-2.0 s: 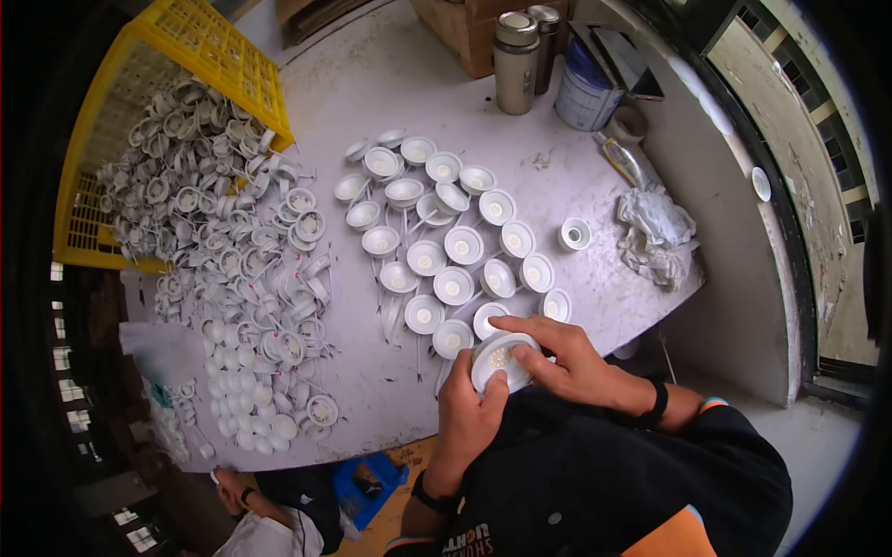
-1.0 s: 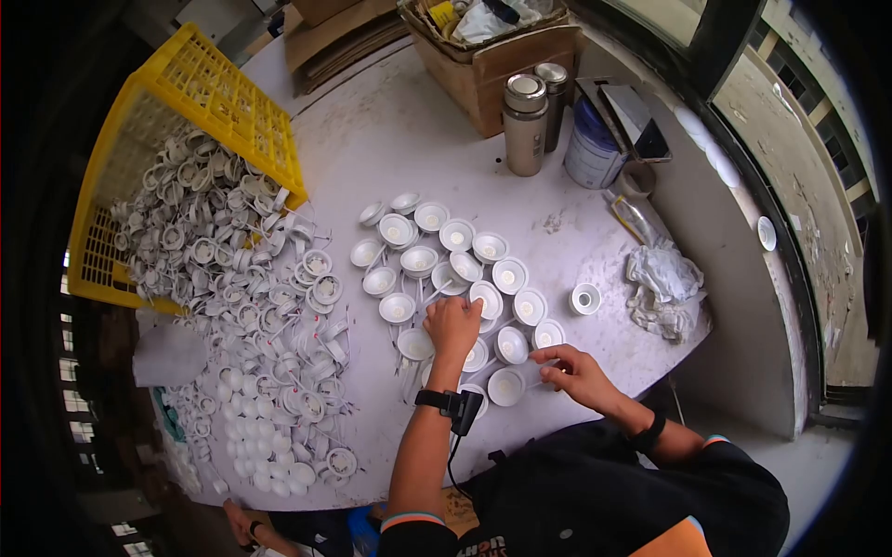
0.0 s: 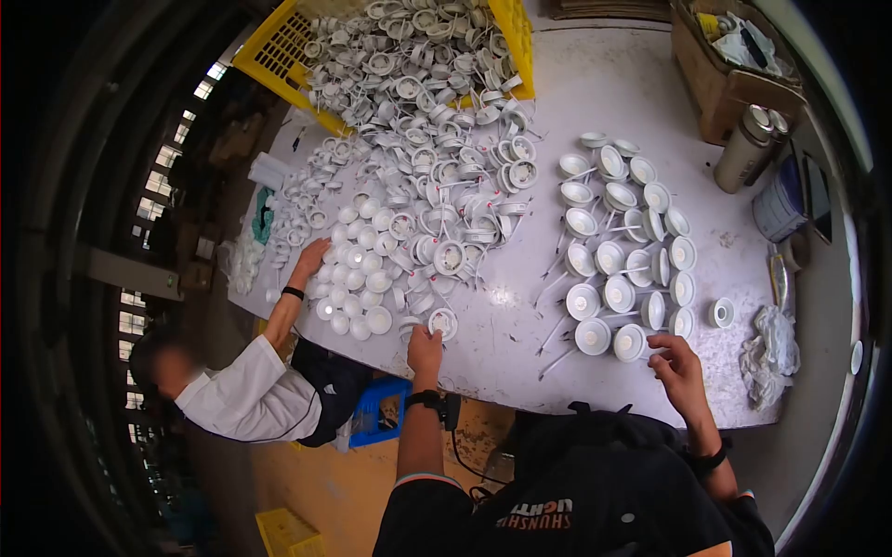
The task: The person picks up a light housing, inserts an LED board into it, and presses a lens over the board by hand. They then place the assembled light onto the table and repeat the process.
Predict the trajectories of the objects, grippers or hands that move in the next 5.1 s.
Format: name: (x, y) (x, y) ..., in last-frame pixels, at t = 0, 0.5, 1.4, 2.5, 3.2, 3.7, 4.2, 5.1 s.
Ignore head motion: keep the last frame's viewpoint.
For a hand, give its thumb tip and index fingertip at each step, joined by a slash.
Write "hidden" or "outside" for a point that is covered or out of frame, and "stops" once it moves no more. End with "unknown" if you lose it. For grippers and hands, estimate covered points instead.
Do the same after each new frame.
white round LED light housing: (442, 324) (566, 401) (643, 363) (652, 347) (654, 347) (636, 348) (654, 359) (661, 364)
white conical reflector lens: (721, 312) (721, 312) (721, 312) (724, 314) (677, 381) (666, 408) (673, 361) (661, 363)
left hand: (436, 333)/(426, 331) (562, 387)/(563, 368) (623, 385)/(626, 367) (642, 362)/(639, 356) (641, 359)/(641, 353) (621, 358)/(624, 347) (643, 365)/(641, 357) (644, 374)/(643, 360)
right hand: (653, 360)/(652, 342) (604, 400)/(601, 369) (634, 367)/(633, 351) (714, 327)/(735, 302) (728, 330)/(732, 320) (673, 405)/(680, 398) (685, 356)/(687, 348) (667, 355)/(667, 329)

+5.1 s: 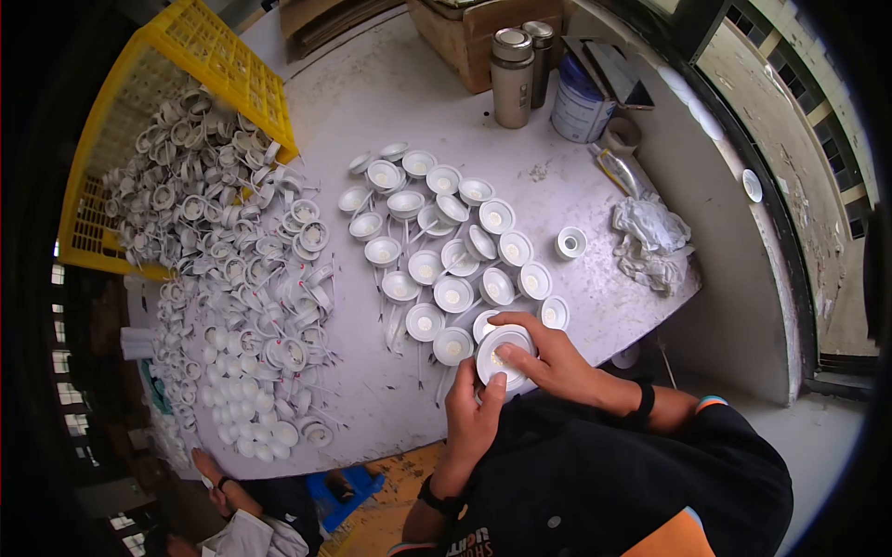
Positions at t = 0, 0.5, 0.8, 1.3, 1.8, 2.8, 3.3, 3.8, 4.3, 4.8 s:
white round LED light housing: (506, 358) (512, 358) (509, 357) (504, 366) (507, 358) (458, 308) (462, 281) (465, 271) stops
white round LED light housing: (291, 354) (291, 354) (291, 354) (291, 354) (291, 354) (291, 354) (291, 354) (291, 354) (299, 369) (462, 382)
white conical reflector lens: (506, 356) (512, 357) (509, 355) (504, 364) (507, 356) (458, 308) (462, 280) (465, 271) stops
left hand: (497, 374)/(492, 358) (505, 374)/(494, 361) (499, 367)/(493, 360) (494, 356)/(484, 363) (489, 359)/(489, 352) (449, 315)/(444, 318) (451, 279)/(440, 290) (343, 359)/(349, 356) (306, 374)/(303, 369) (482, 399)/(455, 381)
right hand: (507, 347)/(495, 319) (515, 349)/(507, 318) (514, 354)/(499, 325) (513, 362)/(498, 329) (514, 349)/(499, 325) (516, 327)/(514, 293) (521, 332)/(513, 314) (522, 342)/(512, 326) (513, 353)/(504, 337) (470, 370)/(459, 357)

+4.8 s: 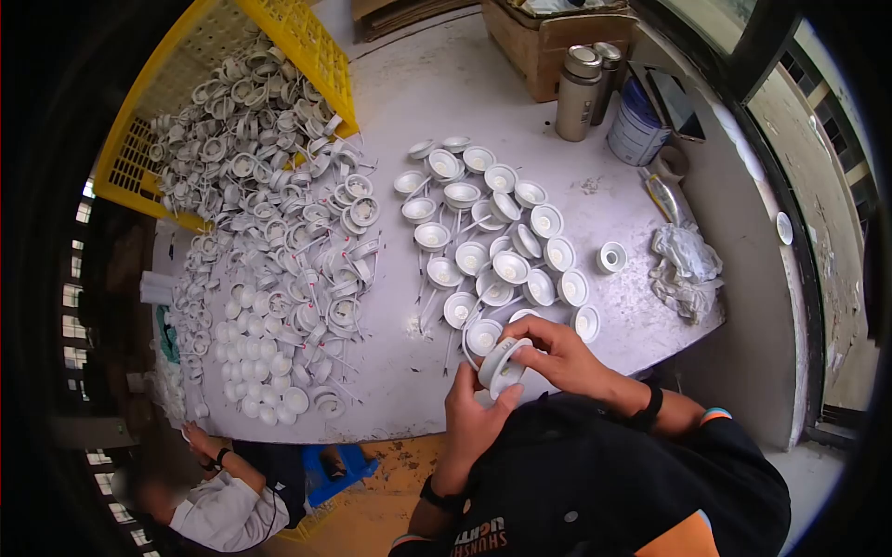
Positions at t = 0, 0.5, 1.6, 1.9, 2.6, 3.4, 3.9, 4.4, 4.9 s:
white round LED light housing: (503, 365) (531, 367) (529, 330) (531, 336) (536, 355) (533, 366) (528, 357) (483, 330) (511, 310)
white conical reflector lens: (612, 256) (612, 256) (614, 251) (620, 254) (539, 352) (534, 363) (530, 354) (483, 329) (511, 309)
left hand: (516, 386)/(492, 366) (527, 390)/(519, 375) (521, 348)/(519, 349) (519, 350)/(523, 345) (519, 368)/(520, 347) (519, 366)/(516, 360) (521, 356)/(513, 353) (479, 344)/(470, 340) (505, 321)/(491, 313)
right hand: (512, 354)/(502, 341) (523, 359)/(517, 347) (610, 273)/(621, 240) (612, 273)/(622, 242) (549, 390)/(541, 322) (542, 356)/(528, 330) (535, 349)/(523, 323) (551, 329)/(546, 307) (561, 330)/(557, 316)

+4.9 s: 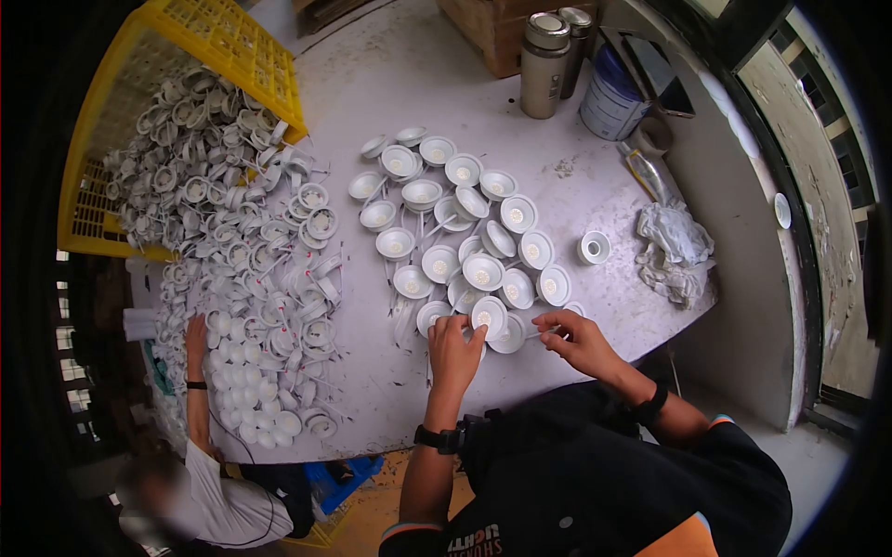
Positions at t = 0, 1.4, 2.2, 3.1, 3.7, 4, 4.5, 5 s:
white round LED light housing: hidden (378, 446) (492, 424) (502, 370) (501, 381) (509, 403) (509, 411) (503, 405)
white conical reflector lens: hidden (592, 253) (592, 253) (595, 246) (520, 382) (508, 399) (509, 408) (503, 403)
left hand: (483, 330)/(467, 322) (363, 438)/(355, 437) (472, 435)/(475, 424) (482, 387)/(491, 381) (487, 394)/(495, 377) (493, 412)/(498, 393) (503, 415)/(495, 399) (495, 406)/(487, 390)
right hand: (543, 338)/(538, 323) (496, 406)/(484, 390) (483, 434)/(474, 410) (593, 266)/(603, 228) (533, 406)/(522, 346) (523, 421)/(510, 361) (519, 401)/(503, 371) (513, 402)/(493, 369)

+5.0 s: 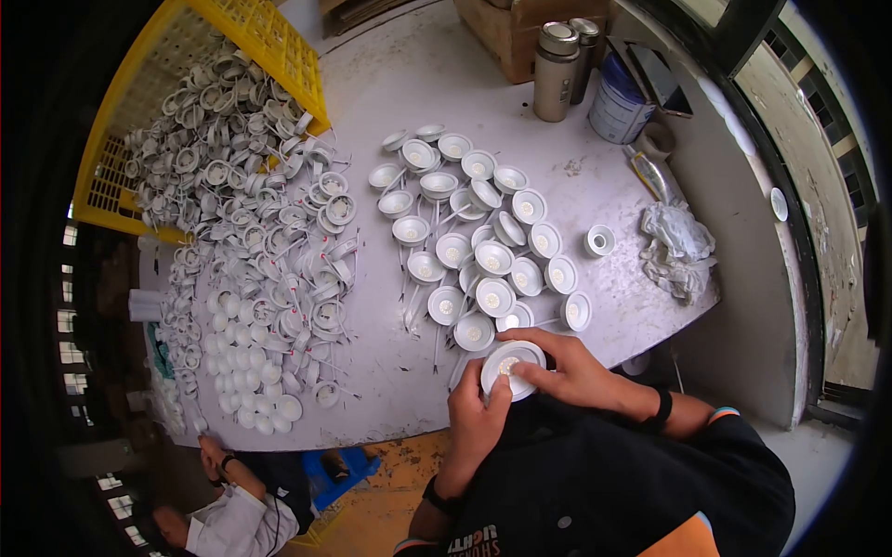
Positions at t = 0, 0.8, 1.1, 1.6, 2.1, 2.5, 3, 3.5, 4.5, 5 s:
white round LED light housing: (513, 370) (514, 362) (488, 347) (443, 292) stops
white round LED light housing: (326, 394) (326, 394) (326, 394) (326, 394) (319, 394) (350, 405) (475, 408) (499, 375) (498, 347) (502, 347)
white conical reflector lens: (513, 369) (514, 362) (488, 347) (443, 292) stops
white conical reflector lens: hidden hidden hidden hidden hidden hidden (597, 244) (597, 244) (601, 239) (572, 326)
left hand: (504, 377)/(497, 362) (509, 376)/(497, 363) (479, 360)/(472, 356) (433, 297)/(424, 306) (322, 384)/(306, 387) (340, 407)/(334, 407) (461, 415)/(442, 391) (494, 400)/(479, 389) (495, 364)/(493, 358) (500, 364)/(498, 354)
right hand: (522, 369)/(503, 337) (528, 358)/(511, 334) (515, 342)/(503, 314) (522, 345)/(511, 319) (524, 354)/(510, 331) (519, 370)/(505, 352) (471, 411)/(460, 393) (486, 393)/(480, 376) (599, 255)/(609, 222) (611, 246)/(612, 229)

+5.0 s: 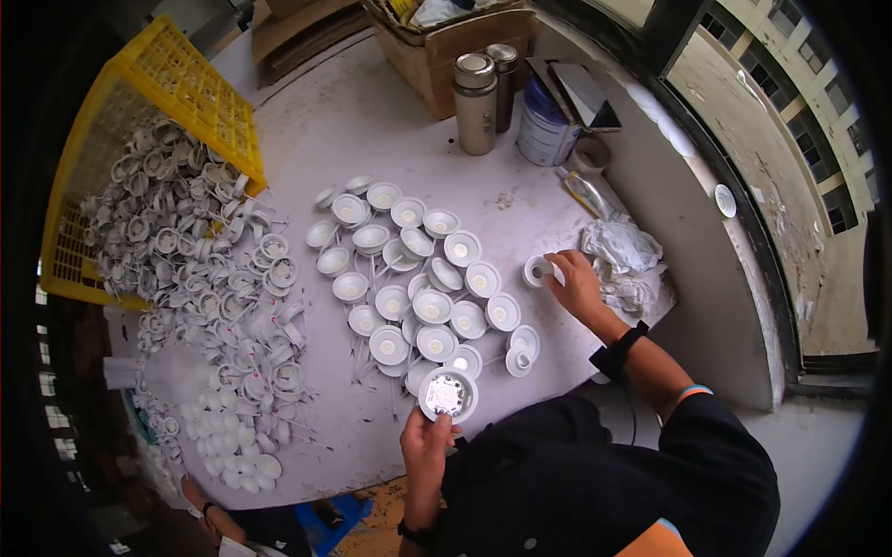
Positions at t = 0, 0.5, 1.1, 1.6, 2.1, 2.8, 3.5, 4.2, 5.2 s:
white round LED light housing: (447, 395) (430, 405) (381, 442) (384, 451) (403, 451) (427, 435) (439, 442) (442, 435) (442, 434)
white conical reflector lens: (520, 361) (553, 369) (532, 391) (521, 397) (508, 403) (458, 433) (450, 425) stops
left hand: (444, 414)/(444, 404) (426, 421)/(425, 407) (400, 441)/(406, 432) (409, 433)/(414, 423) (429, 438)/(426, 422) (421, 439)/(427, 421) (444, 443)/(436, 418) (442, 434)/(434, 413) (437, 425)/(433, 408)
right hand: (550, 275)/(548, 258) (546, 380)/(551, 358) (540, 397)/(541, 375) (537, 394)/(530, 383) (527, 413)/(512, 400) (461, 413)/(449, 412) (446, 414)/(429, 389) (458, 416)/(442, 391) (460, 418)/(442, 396)

